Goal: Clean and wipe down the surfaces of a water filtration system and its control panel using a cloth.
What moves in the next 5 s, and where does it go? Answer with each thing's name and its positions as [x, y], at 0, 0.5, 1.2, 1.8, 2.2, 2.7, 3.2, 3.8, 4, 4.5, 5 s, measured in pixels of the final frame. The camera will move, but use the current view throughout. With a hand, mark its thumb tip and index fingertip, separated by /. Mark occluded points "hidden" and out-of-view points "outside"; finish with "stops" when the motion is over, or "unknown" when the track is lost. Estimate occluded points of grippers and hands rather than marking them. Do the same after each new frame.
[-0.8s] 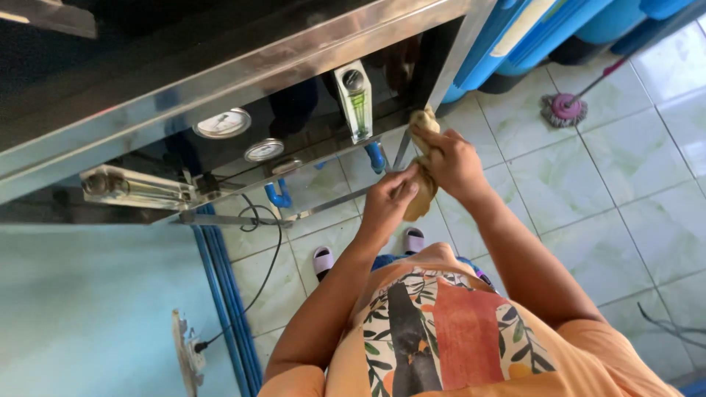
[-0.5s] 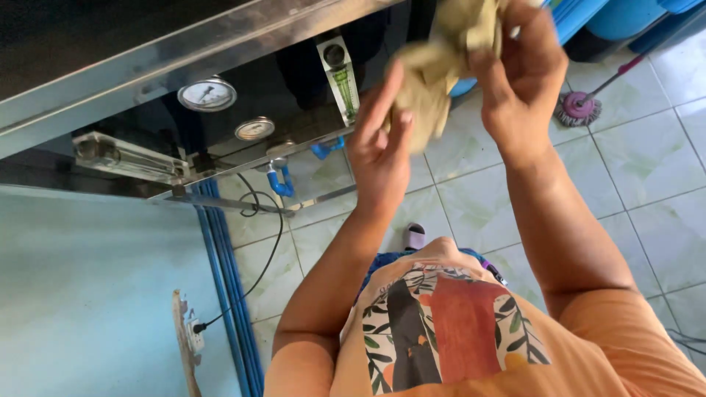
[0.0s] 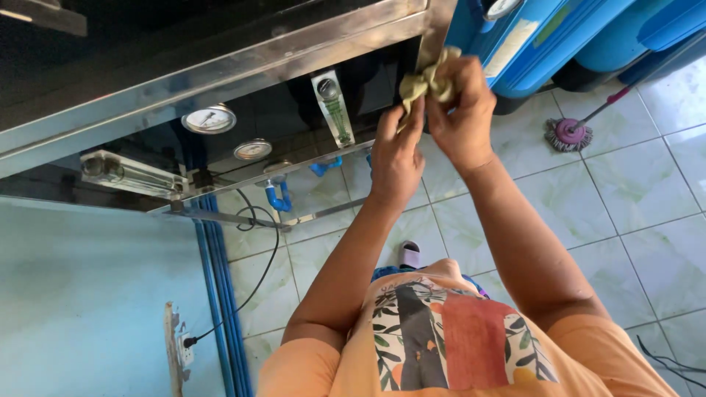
beige cleaning cloth: [428, 84] [390, 147] [365, 110] [396, 87] [371, 63] [349, 68] [403, 72] [367, 139] [364, 154] [354, 198] [334, 190]
left hand: [409, 141]/[421, 97] [376, 166]/[379, 137] [382, 152]/[378, 128] [406, 149]/[396, 118] [340, 135]/[347, 105] [351, 111]/[373, 94] [419, 109]/[430, 96] [366, 167]/[380, 158] [375, 175]/[378, 170] [296, 181]/[300, 175] [330, 202]/[287, 184]
right hand: [431, 87]/[445, 77] [403, 144]/[403, 121] [377, 127]/[363, 104] [413, 92]/[410, 56] [328, 112]/[306, 80] [350, 102]/[328, 66] [417, 97]/[408, 49] [373, 169]/[360, 141] [378, 199]/[355, 168] [382, 198]/[378, 191] [366, 184]/[351, 176]

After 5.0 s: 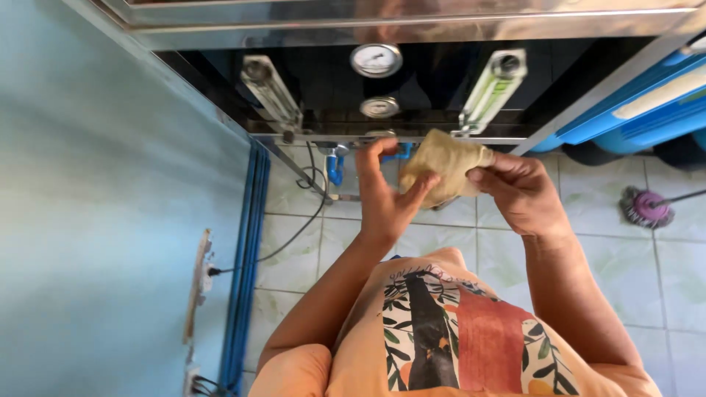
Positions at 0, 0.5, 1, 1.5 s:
beige cleaning cloth: [443, 168] [463, 177] [501, 74] [454, 83]
left hand: [440, 177]/[402, 147] [442, 151]/[440, 147] [453, 108]/[450, 82] [454, 112]/[476, 79]
right hand: [474, 173]/[462, 160] [495, 175]/[491, 162] [565, 103]/[563, 85] [469, 101]/[503, 63]

